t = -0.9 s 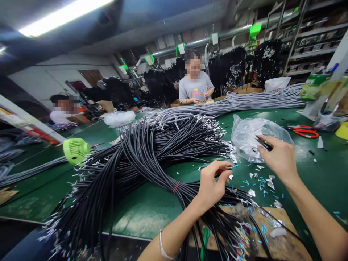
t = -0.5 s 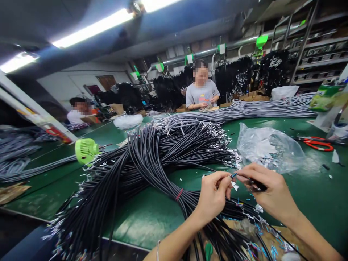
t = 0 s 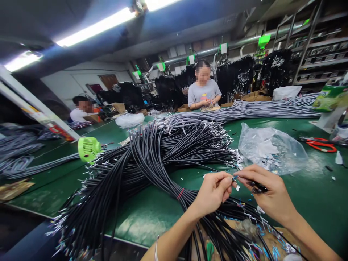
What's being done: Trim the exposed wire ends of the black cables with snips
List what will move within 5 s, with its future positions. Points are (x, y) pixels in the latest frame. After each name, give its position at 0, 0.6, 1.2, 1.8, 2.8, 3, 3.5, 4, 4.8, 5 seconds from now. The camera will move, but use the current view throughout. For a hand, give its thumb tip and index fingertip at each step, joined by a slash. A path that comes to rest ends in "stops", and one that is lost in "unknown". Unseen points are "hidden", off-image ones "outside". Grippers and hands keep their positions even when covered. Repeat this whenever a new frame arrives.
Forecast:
black snips: (258, 187) (257, 189) (253, 180) (254, 179) (251, 188) (251, 188) (252, 187) (255, 190) (254, 179) (248, 178)
black cable with exposed wire ends: (225, 181) (224, 181) (227, 177) (227, 180) (217, 179) (217, 180) (219, 179) (219, 178) (222, 182) (221, 180)
left hand: (236, 176)/(235, 189) (235, 183)/(233, 184) (239, 180)/(237, 166) (238, 180)/(236, 182) (221, 178)/(223, 183) (221, 178)/(223, 183) (224, 177)/(226, 178) (224, 177)/(226, 179) (235, 184)/(233, 185) (232, 182)/(229, 182)
right hand: (245, 181)/(235, 177) (242, 184)/(236, 182) (241, 180)/(239, 181) (237, 179)/(239, 182) (232, 180)/(226, 174) (232, 180)/(225, 178) (233, 178)/(227, 175) (236, 180)/(231, 173) (238, 179)/(237, 184) (235, 180)/(235, 183)

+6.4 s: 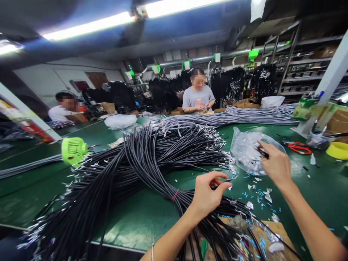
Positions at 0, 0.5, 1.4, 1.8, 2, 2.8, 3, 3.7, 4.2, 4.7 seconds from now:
black snips: (263, 152) (252, 182) (246, 190) (252, 176) (251, 182) (244, 185) (248, 184) (245, 187) (247, 189) (245, 185)
left hand: (229, 183)/(228, 180) (227, 181)/(228, 180) (225, 179)/(223, 183) (224, 178)/(226, 182) (225, 180)/(226, 185) (221, 183)/(229, 170) (222, 183)/(230, 170) (223, 183)/(231, 171) (224, 182)/(228, 177) (225, 183)/(227, 180)
right hand: (261, 151)/(258, 145) (236, 178)/(232, 178) (235, 186)/(230, 181) (235, 174)/(231, 174) (234, 178)/(231, 178) (232, 184)/(230, 182) (233, 179)/(230, 176) (233, 181)/(230, 181) (238, 180)/(231, 176) (232, 178)/(231, 181)

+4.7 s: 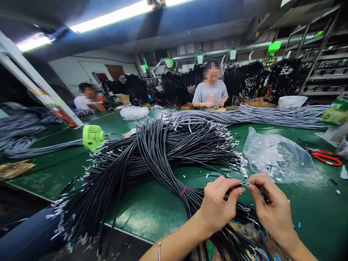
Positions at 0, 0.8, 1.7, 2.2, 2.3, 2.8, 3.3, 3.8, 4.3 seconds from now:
black snips: (265, 195) (265, 197) (267, 201) (271, 193) (271, 200) (268, 200) (267, 203) (265, 200) (264, 189)
left hand: (241, 189)/(243, 186) (239, 185)/(244, 192) (240, 188)/(241, 188) (241, 189)/(242, 188) (242, 190)/(243, 187) (242, 190)/(241, 203) (244, 190)/(231, 191) (239, 190)/(234, 196) (253, 204)/(235, 198)
right hand: (250, 184)/(248, 188) (247, 187)/(244, 186) (251, 194)/(247, 190) (246, 189)/(247, 188) (248, 189)/(248, 188) (246, 189)/(246, 192) (248, 191)/(246, 190) (246, 189)/(244, 190) (245, 188)/(244, 193)

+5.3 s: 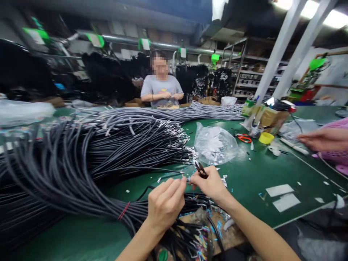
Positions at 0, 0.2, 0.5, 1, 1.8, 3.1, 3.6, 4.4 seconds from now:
black snips: (201, 171) (199, 171) (199, 174) (201, 177) (206, 168) (255, 184) stops
black cable with exposed wire ends: (182, 182) (182, 181) (182, 181) (183, 181) (185, 186) (197, 200) stops
left hand: (181, 183)/(187, 183) (180, 182)/(185, 184) (180, 182)/(186, 185) (184, 183)/(187, 190) (198, 184)/(195, 192) (205, 200)/(202, 206) (206, 201)/(203, 205) (207, 202)/(203, 208)
right hand: (192, 177)/(191, 189) (191, 177)/(188, 189) (192, 176)/(190, 188) (191, 174)/(199, 188) (197, 170)/(200, 178) (226, 198)/(223, 198) stops

